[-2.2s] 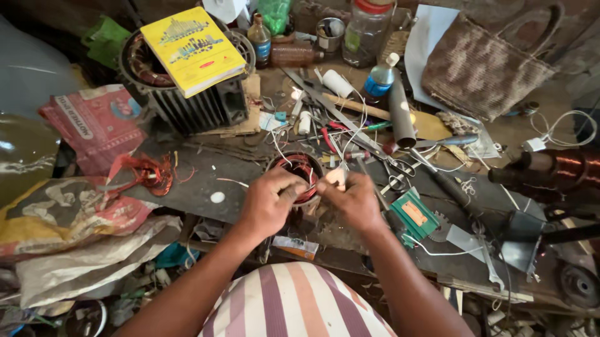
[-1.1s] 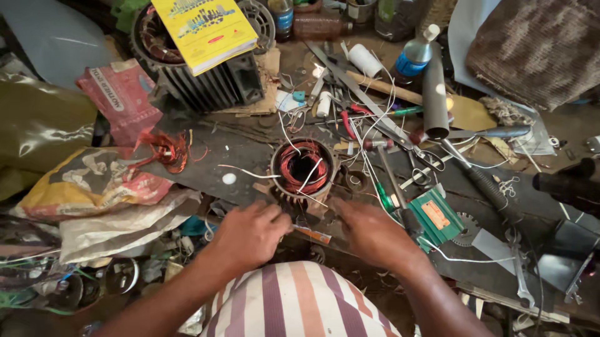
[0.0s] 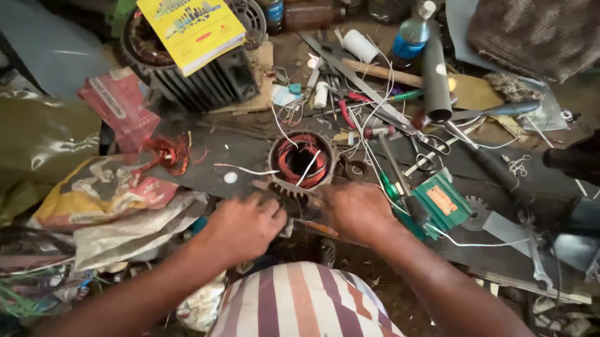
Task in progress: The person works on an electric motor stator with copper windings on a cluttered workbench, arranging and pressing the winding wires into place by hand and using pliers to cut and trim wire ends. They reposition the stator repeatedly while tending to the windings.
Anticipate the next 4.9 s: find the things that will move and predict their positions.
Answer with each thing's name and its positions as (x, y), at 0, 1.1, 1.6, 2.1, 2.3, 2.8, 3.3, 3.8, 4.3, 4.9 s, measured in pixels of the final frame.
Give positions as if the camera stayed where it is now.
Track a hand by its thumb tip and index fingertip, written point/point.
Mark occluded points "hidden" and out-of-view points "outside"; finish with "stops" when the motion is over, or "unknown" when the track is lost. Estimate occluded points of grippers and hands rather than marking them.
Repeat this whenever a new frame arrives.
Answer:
thin steel knife: (298, 191) (294, 200) (305, 195) (293, 197) (293, 192) (307, 164) (312, 168) (296, 200) (293, 205) (287, 202)
left hand: (271, 229)/(271, 221) (271, 205)/(280, 222) (268, 231)/(268, 223) (270, 227)/(266, 219) (271, 225)/(271, 216) (277, 221)/(271, 220) (261, 179)/(275, 179) (259, 196)/(264, 204) (276, 228)/(275, 221) (279, 216)/(279, 220)
right hand: (313, 214)/(318, 206) (311, 223)/(316, 216) (316, 218)/(325, 209) (299, 212)/(311, 209) (300, 212)/(309, 205) (319, 174)/(302, 185) (321, 178)/(306, 188) (304, 213)/(309, 203) (309, 215)/(320, 211) (304, 216)/(311, 205)

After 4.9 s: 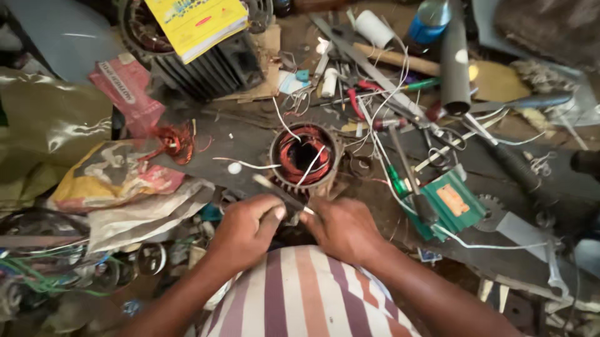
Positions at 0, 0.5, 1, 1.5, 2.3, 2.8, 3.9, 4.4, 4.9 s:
thin steel knife: (289, 197) (293, 205) (296, 200) (305, 194) (281, 200) (308, 164) (298, 213) (297, 197) (321, 159)
left hand: (279, 212)/(280, 215) (269, 201)/(280, 205) (263, 199)/(275, 203) (271, 201)/(274, 215) (269, 223)/(273, 212) (268, 211)/(273, 195) (285, 230)/(281, 223) (288, 229)/(286, 221) (285, 195)/(288, 179)
right hand: (306, 212)/(314, 201) (303, 216)/(313, 207) (305, 224)/(315, 213) (311, 219)/(322, 207) (294, 218)/(302, 208) (319, 175)/(303, 188) (308, 219)/(315, 206) (310, 207)/(308, 201) (332, 173)/(319, 185)

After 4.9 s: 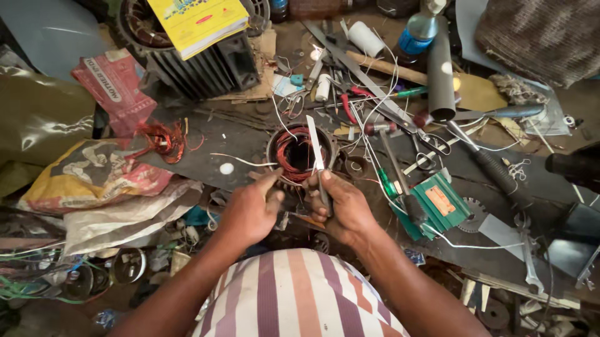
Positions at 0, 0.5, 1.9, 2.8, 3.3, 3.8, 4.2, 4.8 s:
thin steel knife: (317, 159) (321, 172) (263, 219) (300, 193) (285, 209) (277, 201) (294, 179) (292, 192)
left hand: (280, 193)/(283, 178) (285, 227)/(284, 219) (312, 132)/(313, 143) (252, 198)/(268, 210) (255, 192)/(266, 212) (262, 224)/(261, 217) (264, 191)/(275, 212) (247, 193)/(266, 206)
right hand: (327, 173)/(314, 185) (328, 193)/(328, 187) (286, 239)/(287, 227) (307, 206)/(309, 194) (303, 221)/(313, 212) (289, 213)/(299, 203) (302, 210)/(310, 195) (306, 229)/(312, 209)

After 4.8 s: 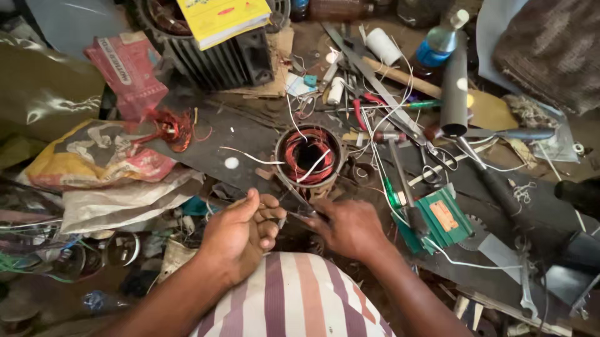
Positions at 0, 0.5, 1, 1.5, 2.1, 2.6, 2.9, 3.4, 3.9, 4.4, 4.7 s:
thin steel knife: (297, 195) (305, 193) (296, 198) (318, 159) (304, 190) (302, 190) (294, 199) (305, 188) (305, 188) (296, 186) (317, 161)
left hand: (252, 192)/(270, 206) (256, 188)/(269, 211) (274, 194)/(273, 218) (267, 210)/(270, 191) (268, 210)/(270, 206) (261, 209)/(268, 202) (261, 210)/(268, 202) (267, 213)/(267, 207) (274, 221)/(278, 209) (253, 204)/(263, 194) (254, 196)/(261, 185)
right hand: (308, 233)/(315, 214) (320, 224)/(320, 201) (310, 223)/(313, 205) (322, 169)/(307, 175) (312, 213)/(319, 198) (308, 220)/(315, 208) (311, 224)/(317, 208) (313, 210)/(323, 195) (310, 220)/(316, 200) (300, 217)/(308, 200) (316, 184)/(304, 184)

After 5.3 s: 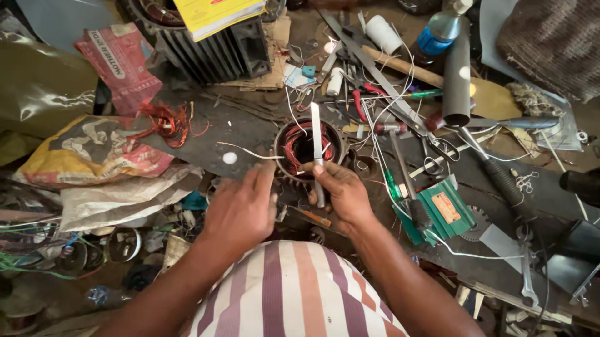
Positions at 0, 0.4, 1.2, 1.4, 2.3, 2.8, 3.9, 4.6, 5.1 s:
thin steel knife: (317, 152) (301, 181) (293, 193) (296, 184) (300, 177) (301, 193) (325, 147) (323, 146) (317, 161)
left hand: (273, 200)/(272, 165) (266, 219)/(272, 202) (262, 196)/(274, 195) (265, 195)/(274, 196) (268, 198)/(269, 199) (276, 201)/(277, 203) (267, 187)/(277, 180) (292, 195)/(269, 133) (271, 201)/(281, 182)
right hand: (317, 167)/(303, 171) (311, 204)/(318, 194) (302, 210)/(312, 196) (305, 209)/(314, 195) (305, 209)/(315, 197) (314, 216)/(321, 199) (331, 164)/(311, 166) (326, 164)/(311, 163) (319, 185)/(319, 173)

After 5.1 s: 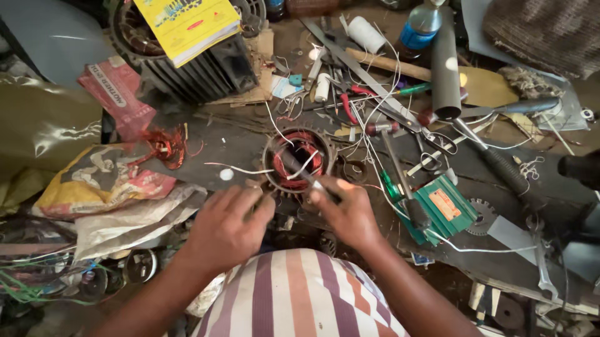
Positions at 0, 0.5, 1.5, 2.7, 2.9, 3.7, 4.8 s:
small motor stator with copper windings: (298, 160) (298, 160) (298, 160) (289, 159) (289, 155) (296, 152) (278, 163)
thin steel knife: (306, 170) (292, 204) (273, 218) hidden hidden hidden hidden
left hand: (261, 216)/(268, 196) (272, 234)/(260, 230) (271, 236)/(249, 242) (228, 170)/(237, 159) (289, 167)/(306, 150) (319, 185)/(321, 186) (254, 208)/(272, 196)
right hand: (310, 194)/(309, 182) (297, 226)/(299, 212) (295, 230)/(299, 213) (298, 180)/(304, 173) (310, 176)/(315, 165) (313, 211)/(316, 207) (328, 269)/(345, 257)

